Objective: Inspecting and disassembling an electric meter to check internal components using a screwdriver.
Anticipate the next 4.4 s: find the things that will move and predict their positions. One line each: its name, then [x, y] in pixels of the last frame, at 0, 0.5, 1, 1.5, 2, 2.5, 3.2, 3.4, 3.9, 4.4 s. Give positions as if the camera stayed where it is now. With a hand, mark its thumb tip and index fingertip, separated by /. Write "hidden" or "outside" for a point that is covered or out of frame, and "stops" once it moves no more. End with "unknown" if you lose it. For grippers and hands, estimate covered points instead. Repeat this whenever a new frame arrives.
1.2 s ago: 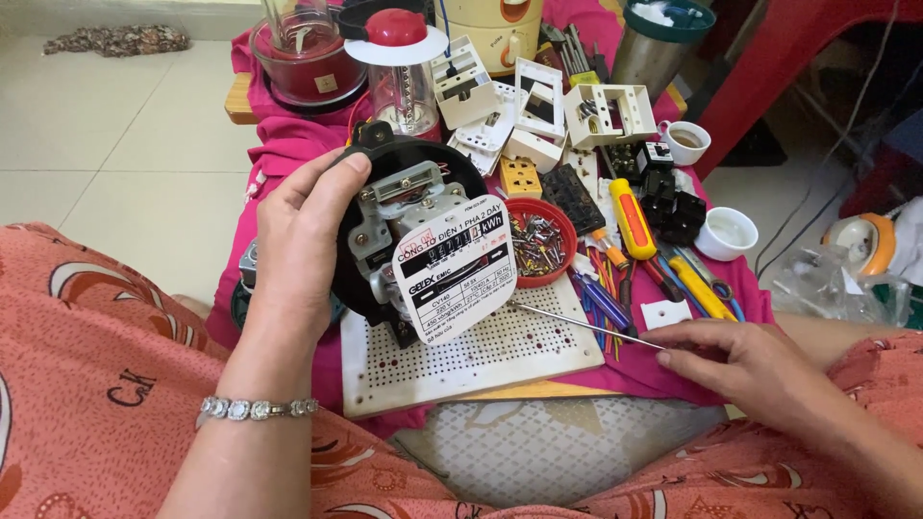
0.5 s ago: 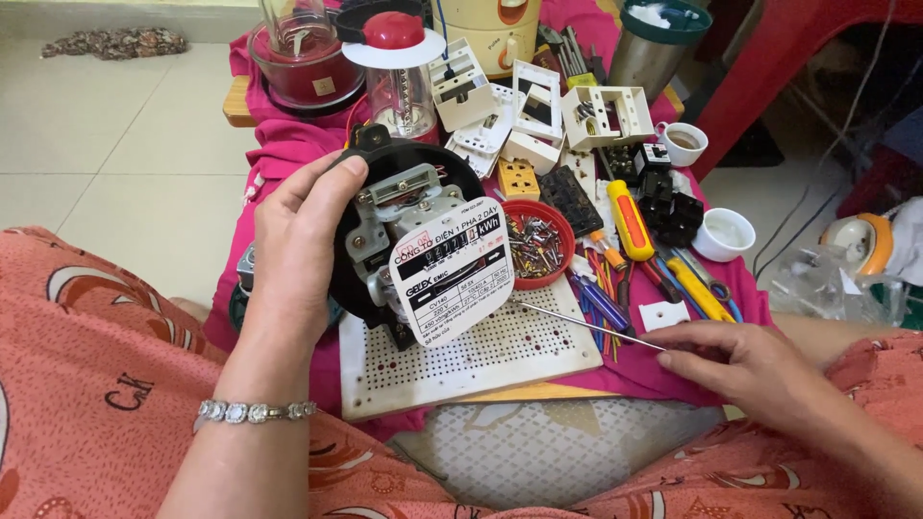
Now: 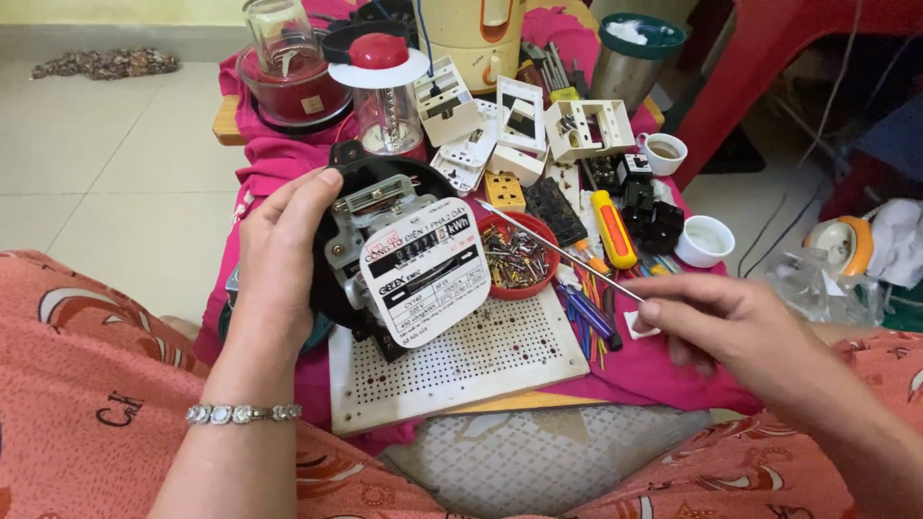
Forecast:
long thin metal screwdriver: [570, 257] [488, 201] [463, 180] [452, 172] [525, 204] [511, 210] [443, 186] [438, 179] [425, 174] [423, 169]
left hand: [325, 183]/[340, 176] [309, 177]/[332, 191] [307, 177]/[330, 187] [306, 177]/[332, 189] [313, 181]/[336, 196] stops
right hand: [655, 311]/[627, 296] [566, 238]/[545, 229] [551, 213]/[533, 202] [536, 195]/[527, 193] [612, 248]/[588, 241] [606, 262]/[582, 249] [525, 207]/[513, 208] [512, 201]/[506, 198] [499, 189]/[473, 181] [486, 182]/[476, 176]

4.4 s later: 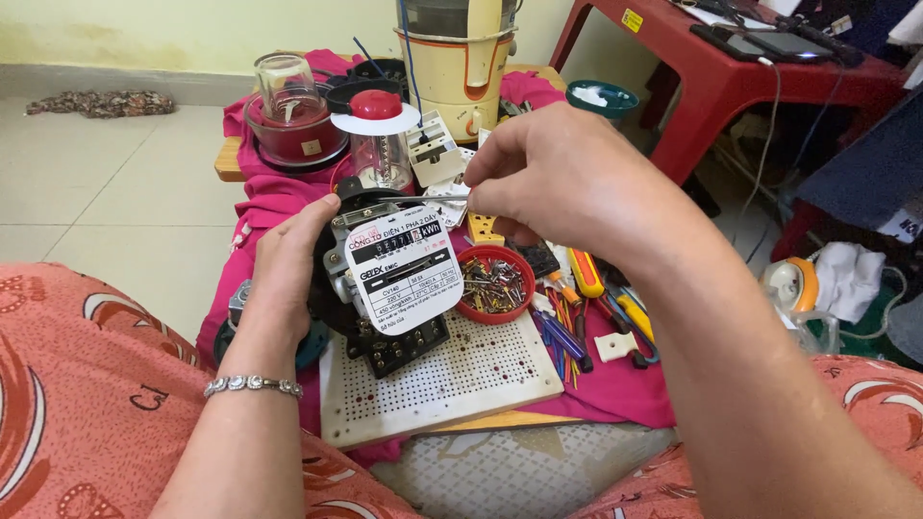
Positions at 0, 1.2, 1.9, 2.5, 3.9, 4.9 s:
long thin metal screwdriver: [428, 198] [425, 196] [444, 213] [456, 217] [449, 212] [440, 211]
right hand: [484, 209]/[474, 204] [467, 172]/[474, 191] [491, 193]/[494, 231] [474, 253]/[498, 222] [495, 199]/[492, 235] [490, 218]/[500, 267]

